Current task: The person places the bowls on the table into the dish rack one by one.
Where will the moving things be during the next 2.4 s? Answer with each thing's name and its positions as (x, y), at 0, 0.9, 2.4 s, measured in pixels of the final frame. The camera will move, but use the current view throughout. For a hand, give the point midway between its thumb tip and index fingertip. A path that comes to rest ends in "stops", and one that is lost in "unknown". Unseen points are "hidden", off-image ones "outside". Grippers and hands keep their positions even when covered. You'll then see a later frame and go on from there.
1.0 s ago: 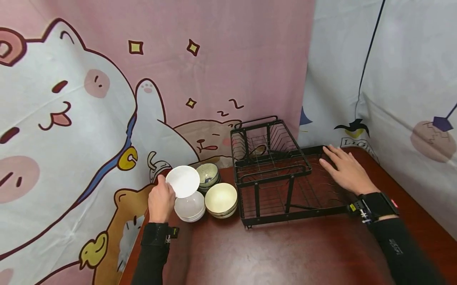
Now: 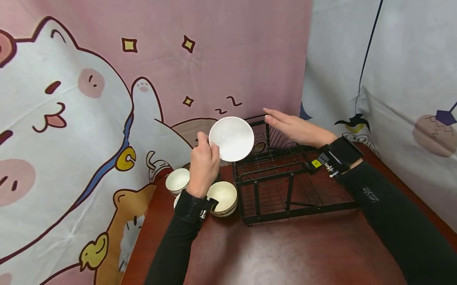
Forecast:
white bowl: (231, 139) (256, 142) (319, 127)
left hand: (210, 143) (238, 150) (194, 246)
right hand: (265, 113) (258, 128) (329, 118)

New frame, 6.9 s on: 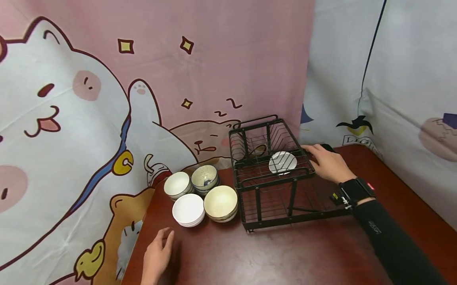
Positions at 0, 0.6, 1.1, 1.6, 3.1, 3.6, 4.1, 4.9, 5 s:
white bowl: (188, 209) (188, 209) (188, 208) (188, 208) (206, 153) (238, 147) (241, 147) (270, 131) (282, 123)
left hand: (170, 233) (173, 225) (173, 226) (171, 224) (183, 169) (214, 161) (220, 161) (213, 179) (202, 188)
right hand: (307, 155) (327, 180) (329, 182) (329, 182) (278, 117) (242, 134) (250, 135) (275, 116) (288, 108)

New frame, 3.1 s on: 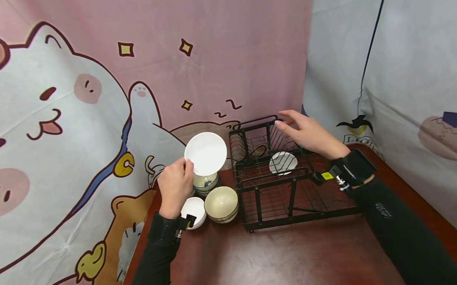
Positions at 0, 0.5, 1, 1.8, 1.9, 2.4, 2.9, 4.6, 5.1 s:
white bowl: (206, 154) (238, 148) (240, 147) (270, 132) (281, 123) (314, 115) (313, 150) hidden (282, 168)
left hand: (183, 169) (213, 162) (220, 162) (213, 180) (202, 188) (177, 219) (182, 233) (185, 241) (185, 241)
right hand: (276, 118) (241, 135) (249, 135) (273, 116) (287, 108) (324, 103) (319, 143) unknown

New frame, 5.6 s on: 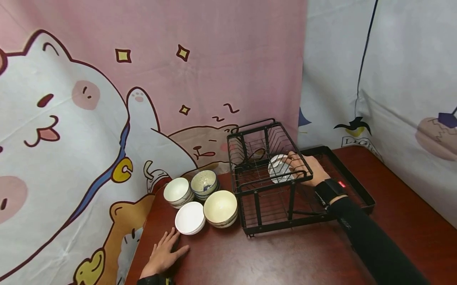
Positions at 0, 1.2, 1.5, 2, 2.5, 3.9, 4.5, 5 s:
white bowl: (190, 218) (190, 219) (179, 204) (170, 167) (219, 154) (297, 122) (318, 132) (314, 158)
left hand: (182, 241) (169, 224) (158, 210) (148, 173) (196, 158) (198, 199) (178, 241) (180, 246)

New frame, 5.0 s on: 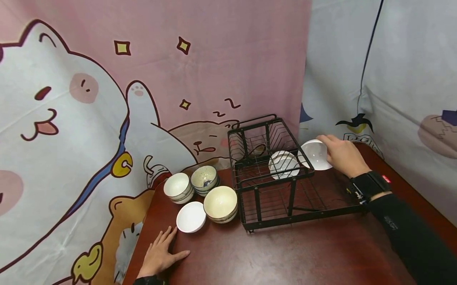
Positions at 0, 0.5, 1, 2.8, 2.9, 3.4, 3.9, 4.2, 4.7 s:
white bowl: (316, 155) (293, 166) (284, 169) (285, 175) stops
right hand: (323, 145) (302, 158) (284, 173) (286, 169) (288, 169) (294, 166) (310, 153) (320, 156) (321, 159)

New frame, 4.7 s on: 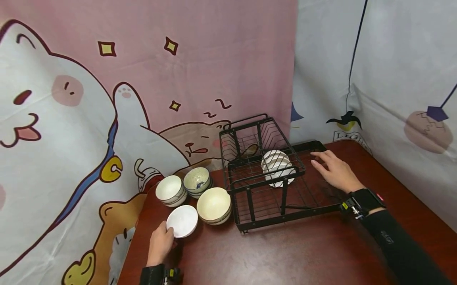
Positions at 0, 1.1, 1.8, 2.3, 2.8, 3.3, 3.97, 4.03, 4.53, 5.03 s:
white bowl: (182, 222) (183, 149) (238, 145) (245, 145) (285, 123) (312, 131) (296, 166) (293, 167) (283, 175) hidden
left hand: (166, 230) (167, 157) (220, 144) (230, 145) (207, 170) (183, 222) (192, 237) (192, 238) unknown
right hand: (312, 158) (278, 106) (245, 134) (250, 130) (291, 110) (321, 118) (303, 159) (301, 161) (284, 169) unknown

